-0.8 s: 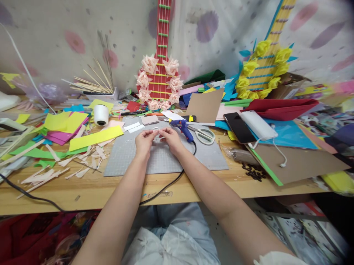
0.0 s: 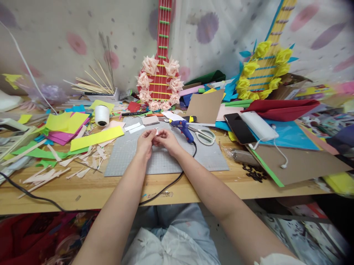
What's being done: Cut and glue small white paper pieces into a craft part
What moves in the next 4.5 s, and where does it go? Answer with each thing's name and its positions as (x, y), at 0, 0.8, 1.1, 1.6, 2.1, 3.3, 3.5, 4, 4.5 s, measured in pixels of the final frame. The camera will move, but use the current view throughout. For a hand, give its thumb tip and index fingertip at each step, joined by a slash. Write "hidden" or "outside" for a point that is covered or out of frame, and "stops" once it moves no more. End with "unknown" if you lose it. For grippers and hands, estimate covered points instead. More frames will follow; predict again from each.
blue hot glue gun: (184, 128) (184, 128) (184, 128) (184, 128) (184, 128) (184, 128) (181, 126) (173, 130) (173, 130)
right hand: (153, 138)/(158, 135) (155, 139)/(160, 136) (155, 139)/(160, 136) (156, 138)/(162, 134) (157, 137)/(163, 133) (185, 136)/(192, 136) (178, 132)/(182, 131) (172, 135)/(175, 139) (170, 137)/(173, 138)

